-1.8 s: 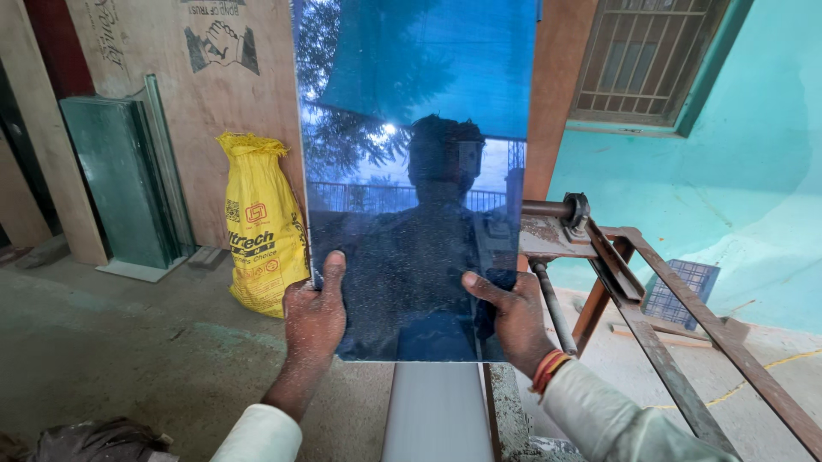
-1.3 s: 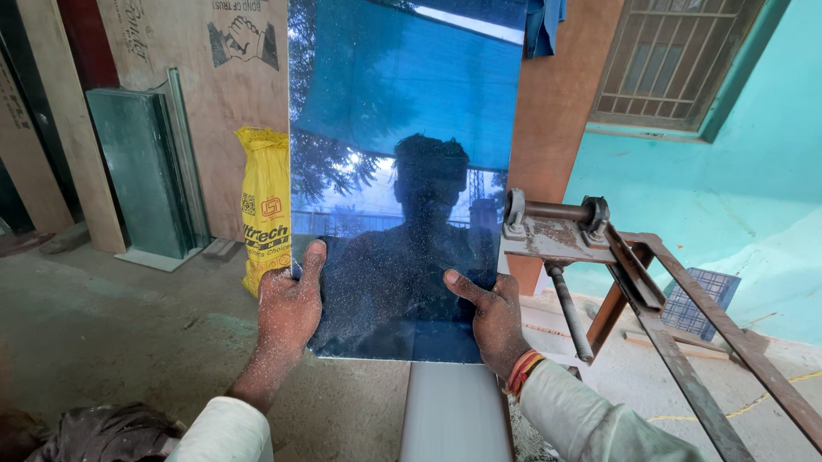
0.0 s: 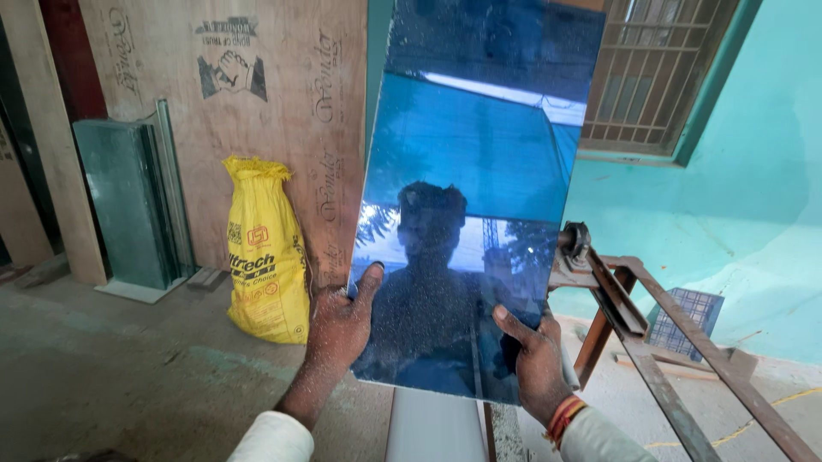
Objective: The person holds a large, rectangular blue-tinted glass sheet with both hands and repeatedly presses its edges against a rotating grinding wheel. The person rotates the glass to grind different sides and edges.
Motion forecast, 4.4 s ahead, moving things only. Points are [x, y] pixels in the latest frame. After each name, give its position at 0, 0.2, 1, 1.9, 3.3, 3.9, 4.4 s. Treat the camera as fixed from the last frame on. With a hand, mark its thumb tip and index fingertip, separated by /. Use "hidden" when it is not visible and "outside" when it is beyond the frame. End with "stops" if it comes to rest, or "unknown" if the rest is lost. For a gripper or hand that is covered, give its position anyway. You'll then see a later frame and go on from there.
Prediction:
blue-tinted glass sheet: [473, 193] [489, 196] [505, 198] [427, 189] [404, 196] [477, 191] [496, 191]
left hand: [382, 271]/[346, 254] [398, 275]/[376, 323] [420, 282]/[405, 336] [341, 285]/[343, 304] [327, 280]/[318, 319] [396, 281]/[382, 330] [406, 273]/[403, 298]
right hand: [500, 309]/[502, 304] [515, 310]/[506, 323] [556, 295]/[550, 334] [483, 293]/[491, 338] [464, 287]/[467, 330] [534, 289]/[545, 334] [551, 293]/[548, 331]

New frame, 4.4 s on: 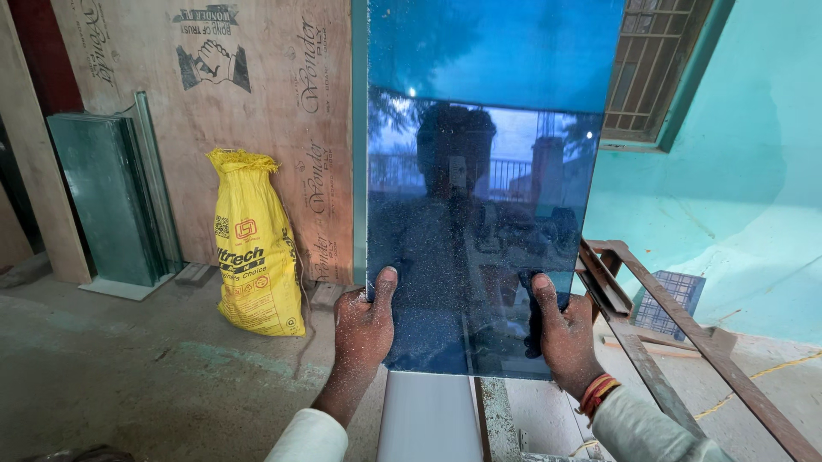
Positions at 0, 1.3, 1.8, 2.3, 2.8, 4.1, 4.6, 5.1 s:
blue-tinted glass sheet: [482, 182] [374, 201] [382, 199] [385, 203] [447, 197] [378, 197] [440, 189] [494, 185]
left hand: [393, 269]/[391, 294] [290, 275]/[285, 279] [301, 272]/[293, 292] [304, 273]/[293, 305] [368, 271]/[345, 280] [295, 281]/[285, 315] [354, 286]/[344, 325] [395, 284]/[391, 299]
right hand: [539, 283]/[537, 321] [453, 285]/[436, 314] [453, 277]/[441, 310] [457, 279]/[455, 308] [514, 279]/[496, 309] [452, 283]/[448, 308] [515, 295]/[493, 307] [561, 298]/[543, 303]

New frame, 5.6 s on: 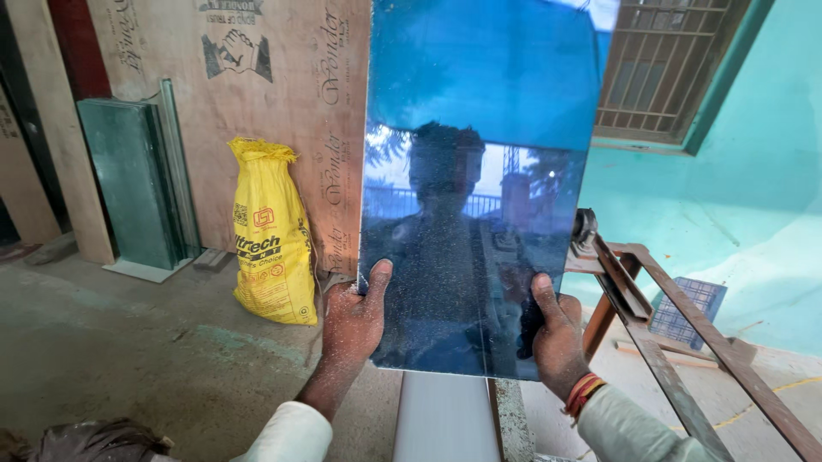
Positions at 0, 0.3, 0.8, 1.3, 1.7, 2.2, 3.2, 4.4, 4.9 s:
blue-tinted glass sheet: [473, 182] [418, 183] [406, 183] [489, 182] [492, 202] [448, 247] [474, 274] [487, 220] [434, 246]
left hand: [389, 262]/[374, 292] [339, 268]/[325, 312] [325, 268]/[321, 288] [395, 274]/[384, 311] [412, 245]/[387, 279] [378, 241]/[371, 266] [420, 337]/[425, 373] [375, 223]/[359, 248] [372, 255]/[386, 266]
right hand: [542, 277]/[520, 306] [489, 272]/[476, 303] [483, 274]/[456, 296] [554, 275]/[533, 311] [559, 258]/[560, 292] [527, 258]/[511, 294] [564, 260]/[567, 294] [656, 98]/[676, 128] [500, 207]/[502, 223]

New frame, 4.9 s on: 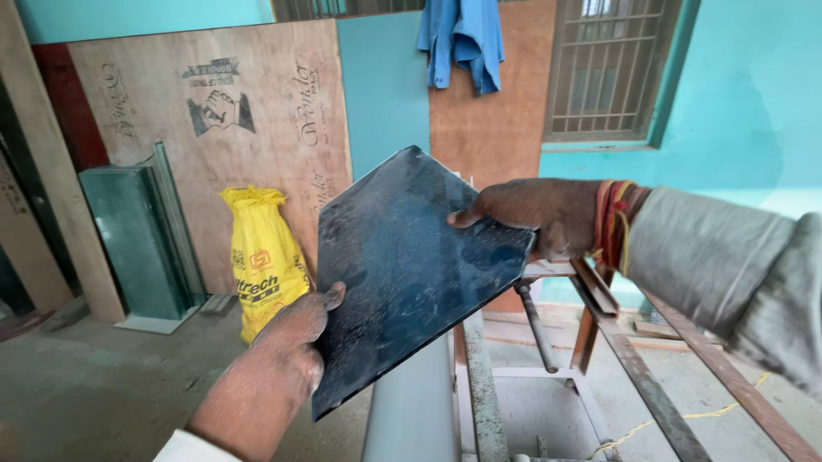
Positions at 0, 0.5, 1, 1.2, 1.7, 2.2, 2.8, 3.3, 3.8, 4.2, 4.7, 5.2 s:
blue-tinted glass sheet: [405, 263] [453, 218] [473, 224] [480, 222] [466, 218] [461, 217] [455, 219] [457, 218] [464, 219] [468, 216] [471, 212] [463, 209]
left hand: [350, 278]/[366, 288] [385, 253]/[387, 258] [426, 282]/[408, 303] [419, 293]/[371, 304] [407, 284]/[380, 274] [400, 282]/[378, 277] [395, 280]/[388, 270] [394, 280]/[386, 278] [397, 279]/[400, 283] [400, 277]/[409, 291] [403, 276]/[412, 292] [398, 276]/[403, 290]
right hand: [454, 221]/[463, 235] [497, 248]/[508, 261] [527, 290]/[538, 276] [532, 298]/[539, 288] [511, 288]/[520, 271] [503, 287]/[510, 269] [494, 284]/[502, 269] [495, 284]/[508, 262] [499, 285]/[513, 264] [501, 284]/[514, 266] stops

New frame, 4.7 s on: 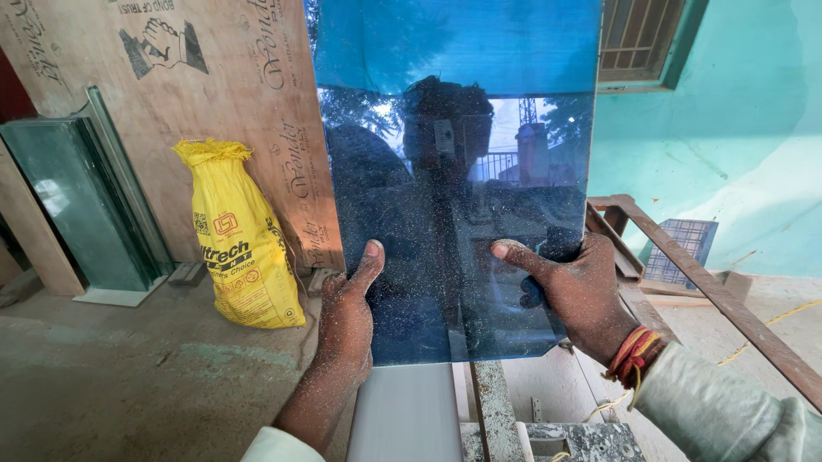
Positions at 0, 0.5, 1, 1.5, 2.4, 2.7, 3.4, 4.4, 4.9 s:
blue-tinted glass sheet: [460, 164] [450, 161] [441, 161] [459, 159] [395, 158] [380, 165] [354, 170] stops
left hand: [377, 246]/[391, 263] [371, 245]/[379, 261] [366, 249]/[372, 256] [373, 251]/[382, 266] [317, 247]/[331, 252] [304, 242]/[303, 252] [281, 243]/[276, 249] [273, 240]/[275, 239] [270, 243]/[280, 246]
right hand: [500, 254]/[513, 233] [496, 255]/[510, 235] [489, 251]/[502, 232] [503, 256]/[516, 227] [448, 262]/[469, 245] [434, 261]/[464, 252] [414, 263]/[424, 248] [416, 264]/[434, 240] [414, 264]/[428, 244]

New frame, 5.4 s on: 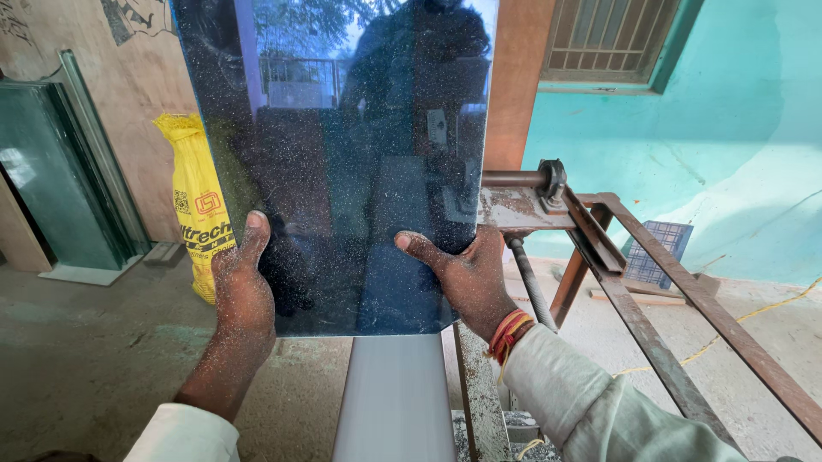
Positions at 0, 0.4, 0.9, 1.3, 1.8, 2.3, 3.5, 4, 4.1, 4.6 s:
blue-tinted glass sheet: [349, 151] [354, 148] [358, 146] [361, 143] [379, 143] [398, 144] [435, 143] [462, 143] stops
left hand: [259, 216]/[263, 226] [266, 213]/[272, 229] [267, 208]/[263, 226] [272, 213]/[287, 233] [293, 214]/[296, 239] [309, 210]/[319, 241] [339, 214]/[341, 224] [370, 212]/[384, 233] [373, 211]/[383, 233] [369, 210]/[377, 233]
right hand: [400, 247]/[411, 236] [403, 243]/[413, 233] [406, 241]/[417, 236] [414, 240]/[426, 229] [429, 239]/[447, 235] [442, 239]/[457, 224] [481, 234]/[490, 207] [502, 233]/[512, 213] stops

